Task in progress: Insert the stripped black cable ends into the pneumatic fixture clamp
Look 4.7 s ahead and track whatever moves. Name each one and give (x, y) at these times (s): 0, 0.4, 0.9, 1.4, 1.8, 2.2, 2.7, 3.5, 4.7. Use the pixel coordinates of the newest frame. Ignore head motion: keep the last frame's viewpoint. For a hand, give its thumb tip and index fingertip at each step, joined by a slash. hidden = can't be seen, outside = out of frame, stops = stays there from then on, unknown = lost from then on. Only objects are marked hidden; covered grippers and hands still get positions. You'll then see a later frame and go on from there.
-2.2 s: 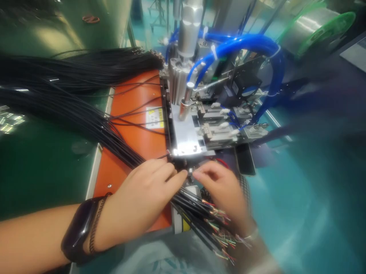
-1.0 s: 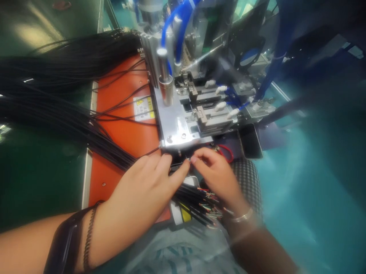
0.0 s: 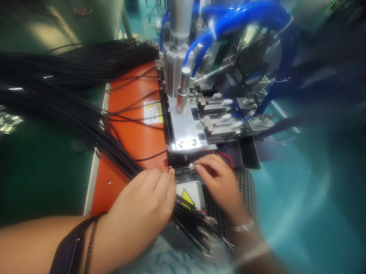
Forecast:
single black cable: (181, 169) (183, 169) (151, 153) stops
single black cable: hidden hidden hidden hidden (187, 176) (190, 176) (187, 172) (183, 171) (189, 168)
left hand: (165, 191)/(175, 172) (165, 189)/(175, 173) (165, 197)/(172, 182) (164, 199)/(171, 183) (161, 177)/(175, 169) (171, 181)/(177, 180) (166, 178)/(182, 166) (166, 176)/(169, 184) (168, 180)/(187, 165)
right hand: (198, 165)/(195, 165) (201, 168)/(198, 164) (203, 211)/(192, 202) (201, 207)/(189, 198) (202, 190)/(189, 180) (182, 177)/(177, 176) (186, 170)/(185, 164) (192, 168)/(188, 171) (195, 164)/(194, 170)

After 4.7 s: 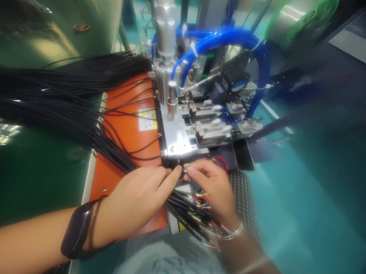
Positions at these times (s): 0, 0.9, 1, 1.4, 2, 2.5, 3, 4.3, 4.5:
left hand: (162, 185)/(180, 169) (163, 192)/(179, 175) (163, 192)/(179, 174) (163, 189)/(174, 175) (163, 189)/(175, 174) (160, 186)/(185, 171) (163, 185)/(185, 171) (162, 193)/(173, 173) (161, 195)/(172, 179)
right hand: (188, 168)/(186, 174) (191, 172)/(192, 177) (191, 172)/(192, 176) (192, 168)/(189, 165) (191, 167)/(189, 169) (192, 167)/(189, 169) (192, 168)/(190, 171) stops

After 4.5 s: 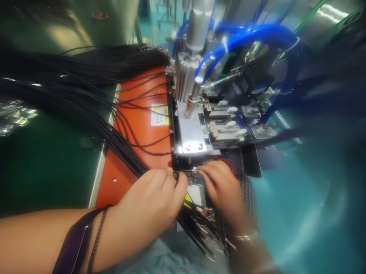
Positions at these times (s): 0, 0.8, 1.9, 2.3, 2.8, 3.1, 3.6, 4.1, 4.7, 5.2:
single black cable: (188, 171) (155, 151) stops
single black cable: hidden hidden (190, 178) (192, 177) (190, 171) stops
left hand: (169, 192)/(181, 177) (167, 194)/(173, 191) (178, 191)/(186, 180) (170, 185)/(190, 172) (168, 180)/(175, 187) (171, 181)/(174, 188) (172, 180)/(192, 171) (173, 180)/(193, 171) stops
right hand: (202, 173)/(196, 171) (203, 208)/(193, 203) (194, 181)/(188, 176) (197, 177)/(196, 177) (202, 180)/(200, 176) (198, 179)/(193, 178) (201, 171)/(200, 176) (199, 170)/(199, 177) (201, 168)/(198, 170) (201, 166)/(198, 169)

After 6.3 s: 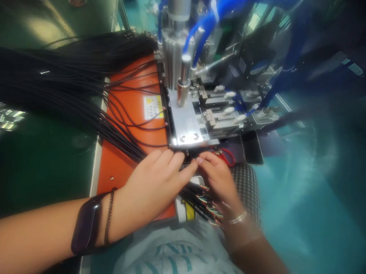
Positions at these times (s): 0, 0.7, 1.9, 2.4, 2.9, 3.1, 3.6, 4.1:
single black cable: (188, 161) (187, 163) (152, 149) stops
single black cable: hidden hidden hidden (195, 170) (189, 165) (187, 165) stops
left hand: (175, 173)/(194, 163) (172, 178)/(175, 174) (167, 176)/(176, 170) (178, 177)/(191, 162) (179, 171)/(174, 179) (178, 171)/(174, 181) (177, 171)/(173, 179) (172, 171)/(173, 179)
right hand: (197, 157)/(197, 163) (196, 157)/(196, 163) (194, 182)/(180, 176) (202, 170)/(201, 170) (202, 172)/(199, 166) (199, 166)/(195, 170) (198, 165)/(193, 170) (195, 161)/(191, 160)

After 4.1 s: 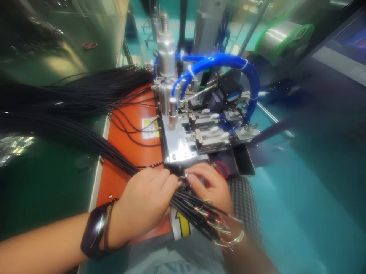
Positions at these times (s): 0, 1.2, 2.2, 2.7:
left hand: (167, 187)/(168, 194) (172, 185)/(185, 177) (170, 189)/(189, 176) (169, 188)/(188, 176)
right hand: (187, 175)/(183, 175) (191, 175)/(191, 179) stops

